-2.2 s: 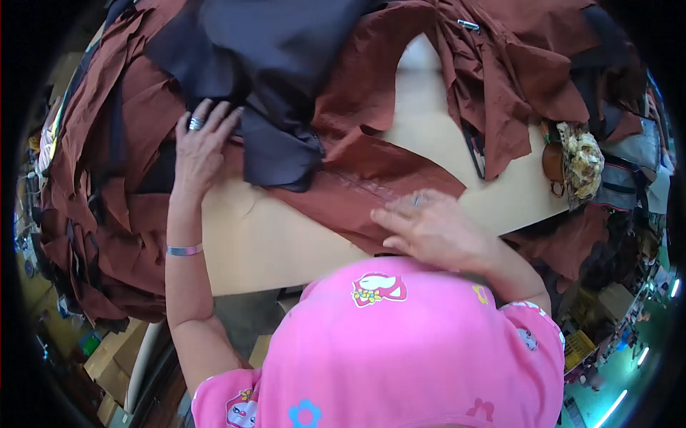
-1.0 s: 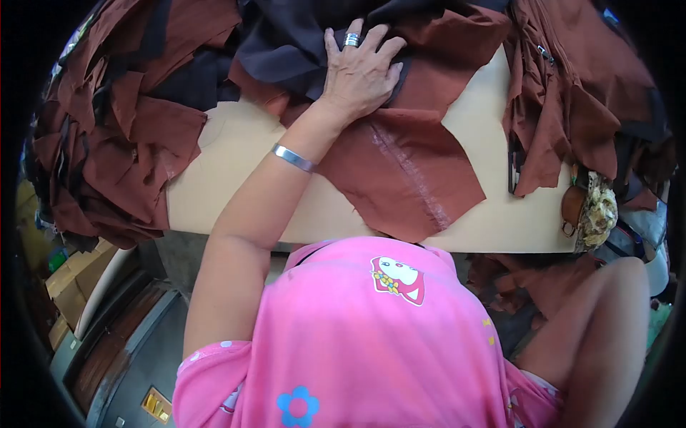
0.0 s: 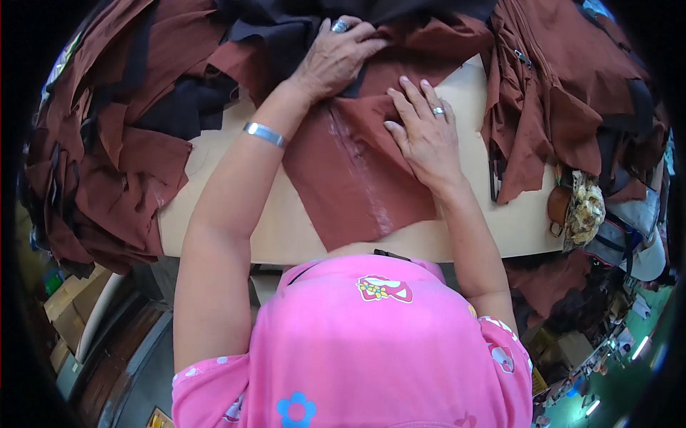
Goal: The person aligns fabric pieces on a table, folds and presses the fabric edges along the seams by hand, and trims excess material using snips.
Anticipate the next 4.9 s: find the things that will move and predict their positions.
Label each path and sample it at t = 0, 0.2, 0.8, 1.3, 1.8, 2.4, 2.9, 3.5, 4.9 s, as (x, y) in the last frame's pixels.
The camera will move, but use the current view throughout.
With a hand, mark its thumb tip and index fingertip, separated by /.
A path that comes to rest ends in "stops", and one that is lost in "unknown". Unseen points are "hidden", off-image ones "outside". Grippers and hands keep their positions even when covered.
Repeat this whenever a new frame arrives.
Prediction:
brown and dark navy sewn fabric piece: (334, 107) (342, 110) (378, 137) (362, 105) (355, 103) (353, 110) (349, 110) (344, 105) (353, 114)
left hand: (364, 52)/(386, 42) (352, 58)/(376, 42) (379, 124)/(389, 109) (369, 59)/(366, 39) (347, 65)/(335, 58) (335, 69)/(327, 60) (391, 165)/(407, 155) (390, 161)/(398, 146) (400, 167)/(403, 161)
right hand: (395, 119)/(396, 89) (405, 108)/(399, 84) (397, 82)/(388, 56) (403, 139)/(393, 116) (416, 138)/(415, 112) (427, 146)/(435, 111) (434, 140)/(438, 111) (433, 140)/(433, 116) (431, 139)/(432, 118)

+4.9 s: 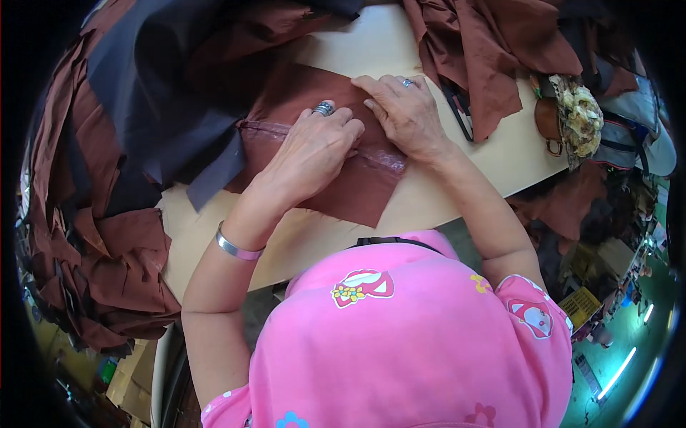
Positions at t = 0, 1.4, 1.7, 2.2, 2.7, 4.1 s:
left hand: (346, 147)/(345, 141) (350, 153)/(350, 144) (349, 154)/(347, 145) (351, 161)/(354, 159) (359, 162)/(368, 160) (336, 150)/(353, 138)
right hand: (368, 104)/(356, 82) (365, 105)/(340, 82) (364, 109)/(338, 85) (362, 109)/(338, 87) (358, 102)/(331, 78) (368, 89)/(344, 67)

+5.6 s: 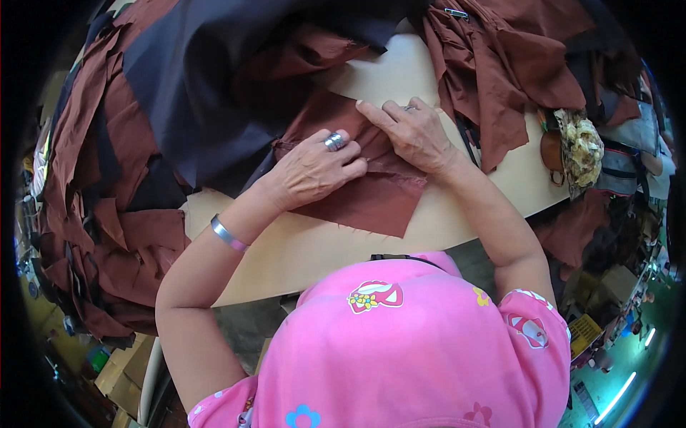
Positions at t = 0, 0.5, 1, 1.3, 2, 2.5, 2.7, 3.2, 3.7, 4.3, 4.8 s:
brown and dark navy sewn fabric piece: (302, 128) (298, 125) (310, 132) (309, 125) (330, 123) (324, 128) (318, 132) (308, 144) (308, 145) (315, 144) (325, 134)
black thread snips: (468, 142) (468, 142) (468, 142) (468, 142) (468, 142) (466, 144) (465, 145) (360, 168) (350, 154) (465, 139) (465, 139)
left hand: (349, 173)/(358, 163) (333, 166)/(342, 158) (351, 175)/(357, 167) (343, 168)/(354, 161) (337, 169)/(350, 159) (332, 169)/(346, 157) (325, 171)/(340, 160) (329, 192)/(342, 180) (336, 197)/(349, 186) (335, 199)/(352, 181) (313, 168)/(324, 159)
right hand: (384, 127)/(359, 104) (390, 125)/(362, 107) (373, 120)/(346, 99) (374, 119)/(350, 99) (403, 119)/(388, 97) (475, 161)/(473, 137) (470, 164)/(466, 134) (379, 171)/(360, 148) (369, 165)/(356, 144) (376, 136)/(374, 106) (359, 131)/(360, 101)

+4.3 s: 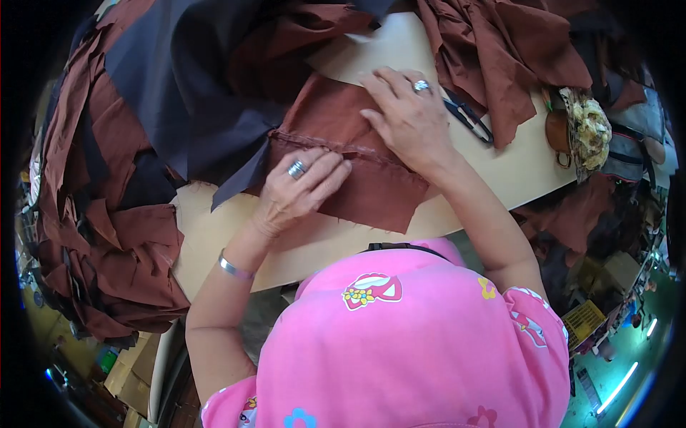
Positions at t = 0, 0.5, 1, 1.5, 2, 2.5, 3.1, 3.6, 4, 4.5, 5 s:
brown and dark navy sewn fabric piece: (302, 126) (314, 115) (315, 120) (312, 125) (305, 128) (301, 133) (300, 131) (286, 123) (282, 133) (287, 119) (293, 129)
left hand: (326, 184)/(343, 163) (302, 152)/(314, 141) (285, 154)/(295, 145) (281, 154)/(291, 146) (271, 155)/(282, 143) (270, 154)/(279, 145) (274, 147)/(278, 132) (263, 126)/(261, 105) (322, 200)/(333, 183) (303, 155)/(287, 133) (293, 140)/(269, 108)
right hand: (368, 115)/(364, 82) (350, 110)/(349, 78) (348, 112)/(348, 78) (348, 113)/(350, 79) (348, 113)/(352, 80) (369, 124)/(375, 116) (285, 66)/(290, 61) (326, 98)/(317, 46) (372, 134)/(357, 89) (370, 119)/(357, 79) (369, 139)/(345, 92)

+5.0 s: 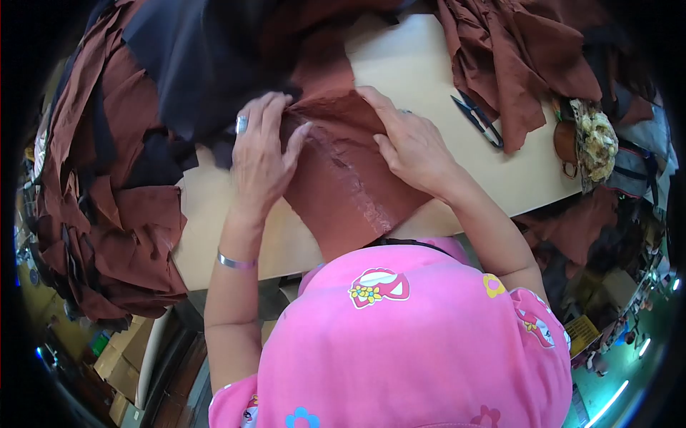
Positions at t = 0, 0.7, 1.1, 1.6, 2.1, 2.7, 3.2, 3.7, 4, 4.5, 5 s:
brown and dark navy sewn fabric piece: (309, 118) (289, 102) stops
left hand: (308, 129)/(286, 95) (340, 168)/(351, 153) (360, 171)/(376, 155) (369, 183)/(388, 172) (368, 188)/(387, 174) (369, 191)/(386, 174) (369, 198)/(387, 187) (360, 188)/(380, 161) (356, 185)/(371, 156) (358, 191)/(394, 178) (338, 176)/(351, 155)
right hand: (383, 133)/(364, 86) (387, 126)/(381, 74) (397, 137)/(393, 87) (402, 138)/(403, 87) (406, 137)/(404, 91) (410, 149)/(399, 91) (411, 146)/(398, 90) (405, 140)/(392, 76) (400, 132)/(386, 77) (400, 131)/(382, 83) (386, 113)/(367, 59)

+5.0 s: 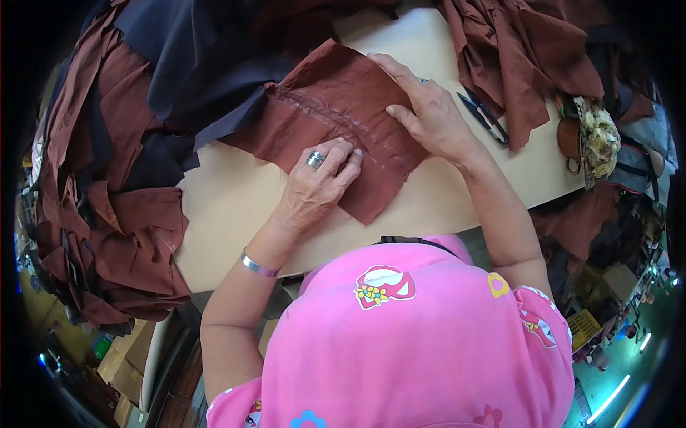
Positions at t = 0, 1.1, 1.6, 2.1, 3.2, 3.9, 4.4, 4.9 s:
left hand: (344, 175)/(358, 153) (347, 174)/(365, 145) (350, 177)/(373, 153) (335, 161)/(354, 132) (331, 165)/(357, 136) (319, 159)/(333, 138) (322, 158)/(336, 135) (326, 156)/(344, 125)
right hand: (393, 110)/(374, 55) (390, 109)/(371, 55) (388, 107)/(369, 61) (371, 101)/(359, 43) (366, 133)/(352, 57) (375, 95)/(359, 37) (360, 91)/(338, 31) (364, 97)/(340, 33)

